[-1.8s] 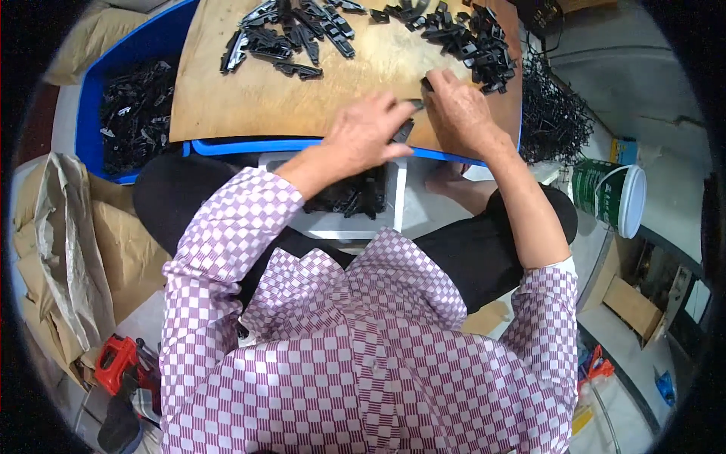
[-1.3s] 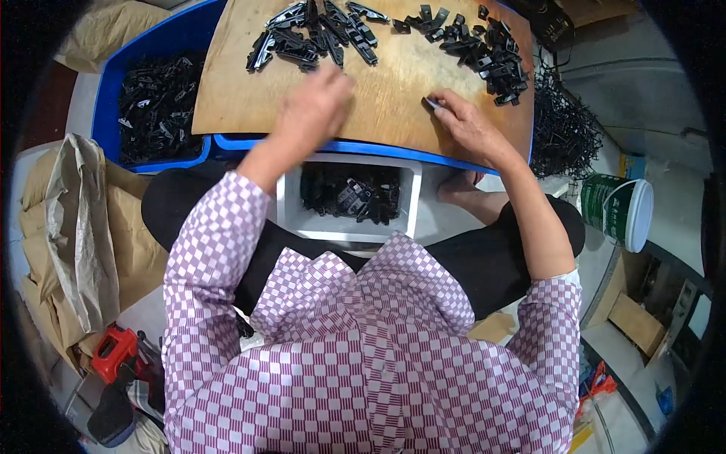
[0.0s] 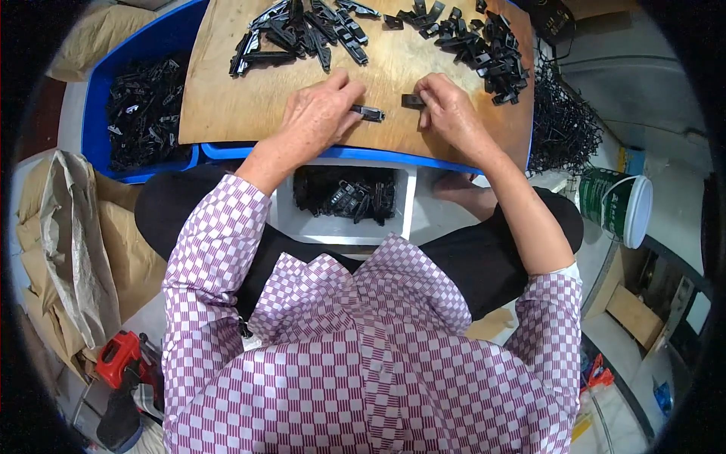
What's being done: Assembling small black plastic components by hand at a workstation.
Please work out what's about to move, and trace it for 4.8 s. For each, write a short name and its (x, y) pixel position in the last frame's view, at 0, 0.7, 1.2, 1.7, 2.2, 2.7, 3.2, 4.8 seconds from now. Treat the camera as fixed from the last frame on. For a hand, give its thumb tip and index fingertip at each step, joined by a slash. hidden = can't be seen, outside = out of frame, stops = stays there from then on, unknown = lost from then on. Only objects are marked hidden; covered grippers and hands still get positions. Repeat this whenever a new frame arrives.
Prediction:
long black plastic latch body: (364, 112) (371, 112) (370, 114) (373, 122) (367, 122) (368, 132) stops
long black plastic latch body: (268, 57) (268, 57) (268, 57) (268, 57) (268, 57) (286, 63) (303, 69) (388, 95)
small black plastic cap: (413, 101) (391, 115) (385, 116) hidden hidden hidden hidden hidden
small black plastic cap: hidden hidden hidden hidden hidden (494, 84) (457, 93) (452, 90)
left hand: (359, 115)/(357, 97) (355, 118)/(353, 107) (358, 119)/(355, 109) (346, 106)/(345, 98) (350, 106)/(348, 95) (296, 62)/(298, 46) (298, 76)/(302, 59) (375, 103)/(386, 84)
right hand: (418, 94)/(416, 95) (397, 126)/(405, 114) (388, 128)/(399, 119) (376, 114)/(385, 104) (357, 110)/(363, 97) (496, 94)/(497, 80) (470, 99)/(476, 92) (453, 96)/(462, 88)

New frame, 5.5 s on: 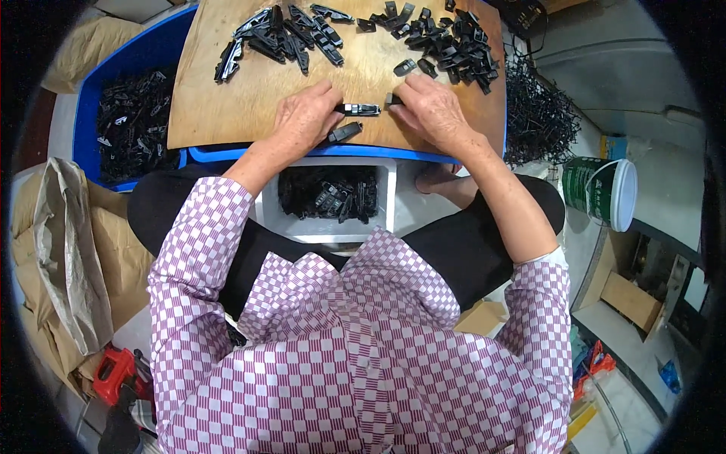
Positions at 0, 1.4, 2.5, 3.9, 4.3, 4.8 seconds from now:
long black plastic latch body: (329, 49) (329, 49) (352, 82) (362, 90) stops
long black plastic latch body: (328, 32) (328, 32) (328, 32) (336, 30) (362, 74) (369, 79)
small black plastic cap: (394, 100) (380, 117) hidden hidden hidden hidden
small black plastic cap: (404, 67) (404, 67) (397, 85) hidden hidden hidden
small black plastic cap: (428, 67) (428, 67) hidden (413, 71) (409, 81) (386, 82)
left hand: (335, 116)/(332, 104) (343, 123)/(340, 113) (338, 91)/(337, 81) (341, 69)/(340, 50) (332, 90)/(343, 79) (347, 91)/(349, 84)
right hand: (397, 107)/(401, 95) (382, 127)/(392, 118) (407, 95)/(407, 83) (412, 82)/(416, 70) (410, 86)/(413, 75) (392, 95)/(402, 85)

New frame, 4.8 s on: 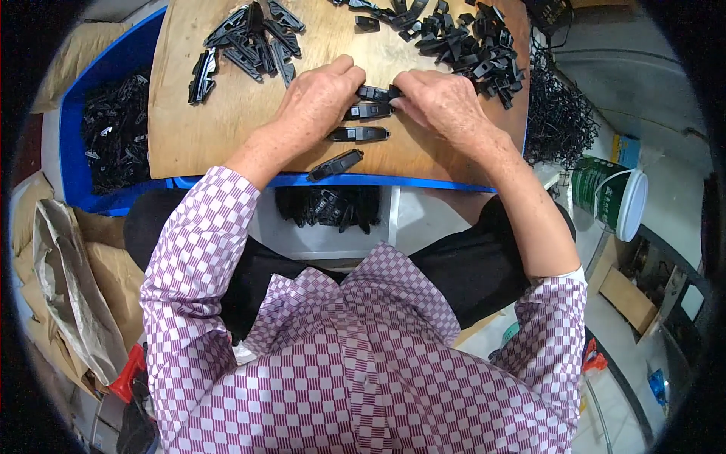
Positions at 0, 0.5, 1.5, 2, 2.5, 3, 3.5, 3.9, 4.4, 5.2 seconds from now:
long black plastic latch body: (284, 62) (284, 62) (329, 95) (331, 125) (336, 125) (336, 126) (331, 133) stops
long black plastic latch body: hidden hidden hidden hidden hidden hidden hidden hidden (221, 89) (324, 86)
small black plastic cap: (366, 24) (366, 24) (376, 68) (379, 88) (359, 110) (364, 121) hidden hidden hidden hidden
left hand: (349, 94)/(351, 86) (349, 94)/(350, 88) (332, 99)/(329, 81) (329, 118)/(324, 101) (327, 119)/(322, 109) (331, 126)/(327, 118) (290, 63)/(274, 50) (272, 66)/(265, 61) (242, 81)/(231, 75) (327, 78)/(323, 66)
right hand: (399, 100)/(411, 89) (384, 105)/(399, 93) (359, 32)/(365, 24) (396, 98)/(396, 84) (372, 108)/(377, 95) (371, 128)/(382, 119) (383, 69)/(387, 62) (413, 36)/(407, 29) (402, 117)/(393, 103) (393, 112)/(407, 95)

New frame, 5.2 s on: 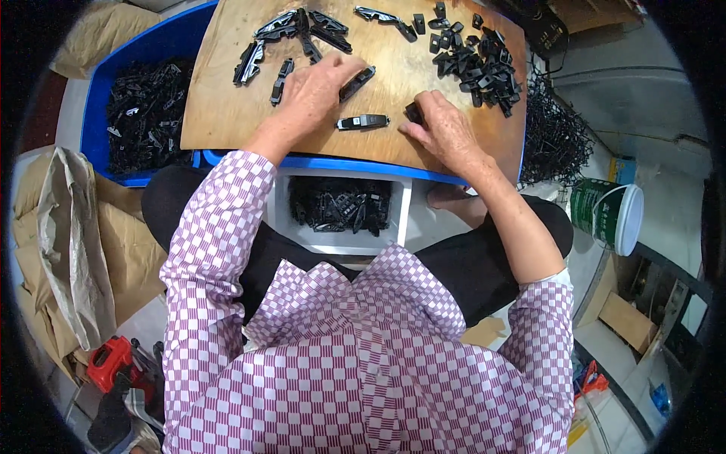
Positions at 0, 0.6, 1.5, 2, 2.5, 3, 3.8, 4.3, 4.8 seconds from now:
long black plastic latch body: (356, 83) (373, 96) (363, 94) (362, 141) stops
long black plastic latch body: (281, 82) (281, 82) (281, 82) (321, 92) (362, 106) (367, 112) (362, 114) (363, 121) (363, 121)
long black plastic latch body: (311, 49) (311, 49) (311, 49) (311, 49) (311, 49) (311, 49) (311, 49) (332, 60) (358, 99)
small black plastic cap: (414, 112) (398, 99) hidden hidden hidden hidden hidden hidden hidden
small black plastic cap: (406, 31) (406, 31) (406, 31) (408, 29) (398, 85) (407, 93) hidden hidden hidden
small black plastic cap: hidden hidden hidden hidden (427, 35) (427, 35) (427, 35) (418, 66) (408, 98)
left hand: (350, 87)/(348, 76) (357, 95)/(355, 85) (354, 87)/(352, 81) (305, 80)/(303, 70) (354, 117)/(362, 109) (347, 117)/(347, 103) (354, 119)/(351, 111) (331, 67)/(334, 55) (357, 101)/(357, 87)
right hand: (407, 122)/(420, 108) (397, 108)/(411, 101) (363, 94)/(375, 87) (407, 34)/(417, 26) (403, 76)/(406, 70) (403, 98)/(416, 86) (374, 128)/(384, 117) (419, 34)/(426, 28) (411, 91)/(402, 89)

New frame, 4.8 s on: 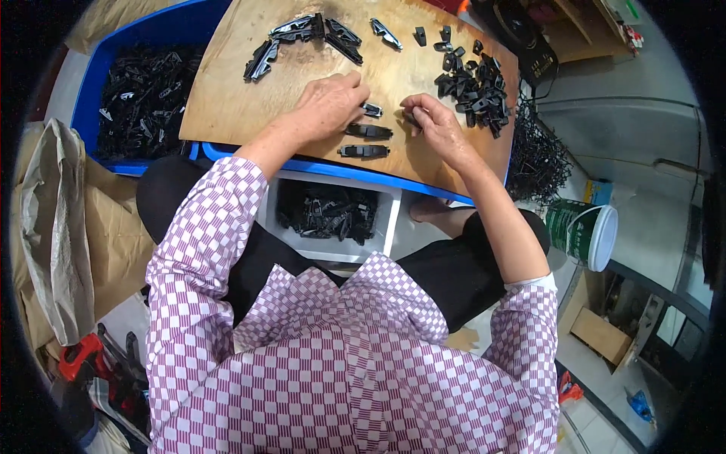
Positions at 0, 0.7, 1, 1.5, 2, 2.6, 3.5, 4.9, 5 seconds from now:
long black plastic latch body: hidden hidden hidden (343, 53) (353, 73) (350, 97) (350, 104) (377, 109) (377, 111)
long black plastic latch body: hidden hidden hidden hidden hidden hidden (334, 85) (326, 61) (326, 61)
small black plastic cap: (408, 115) (400, 110) (388, 117) hidden hidden hidden hidden hidden hidden
small black plastic cap: (420, 36) (420, 36) (420, 36) (420, 36) (414, 58) (407, 84) (404, 114) stops
left hand: (359, 112)/(361, 99) (354, 115)/(353, 104) (354, 118)/(353, 108) (355, 124)/(352, 113) (343, 68)/(347, 59) (340, 92)/(339, 87) (336, 90)/(328, 83) (363, 109)/(361, 96) (360, 109)/(356, 96)
right hand: (410, 108)/(402, 106) (403, 120)/(409, 111) (392, 127)/(396, 118) (375, 122)/(384, 115) (413, 46)/(413, 35) (401, 91)/(408, 82) (399, 125)/(410, 117) (404, 117)/(414, 109) (403, 117)/(412, 109)

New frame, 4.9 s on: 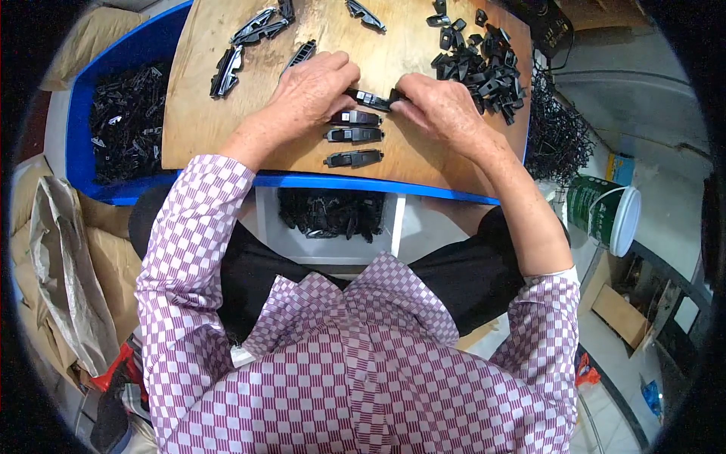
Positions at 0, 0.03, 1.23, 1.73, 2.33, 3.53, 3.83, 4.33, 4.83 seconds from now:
long black plastic latch body: (353, 158) (353, 158) (349, 177) hidden hidden hidden hidden hidden hidden
long black plastic latch body: (354, 134) (354, 134) (350, 163) hidden hidden hidden hidden hidden hidden
long black plastic latch body: (355, 117) (355, 117) (352, 148) hidden hidden hidden hidden hidden hidden
long black plastic latch body: (368, 99) (368, 100) (357, 126) hidden hidden hidden hidden hidden hidden
long black plastic latch body: (301, 56) (301, 56) (301, 56) (313, 44) (328, 85) (318, 119) (315, 119) (309, 121) (307, 123)
small black plastic cap: hidden hidden hidden hidden hidden (430, 140) (417, 135) (395, 128) (428, 143)
pile of small black plastic caps: (483, 69) (483, 69) (483, 69) (474, 60) (465, 65) (466, 92) stops
left hand: (352, 100)/(348, 86) (348, 100)/(342, 87) (337, 124)/(340, 117) (312, 70)/(310, 52) (319, 101)/(317, 89) (308, 87)/(304, 85) (297, 106)/(309, 97) (306, 110)/(317, 92) (301, 124)/(307, 108)
right hand: (400, 104)/(410, 94) (398, 105)/(407, 95) (375, 135)/(377, 124) (483, 70)/(498, 51) (481, 85)/(488, 76) (438, 109)/(437, 93) (436, 141)/(427, 127) (396, 133)/(397, 121) (433, 116)/(430, 105)

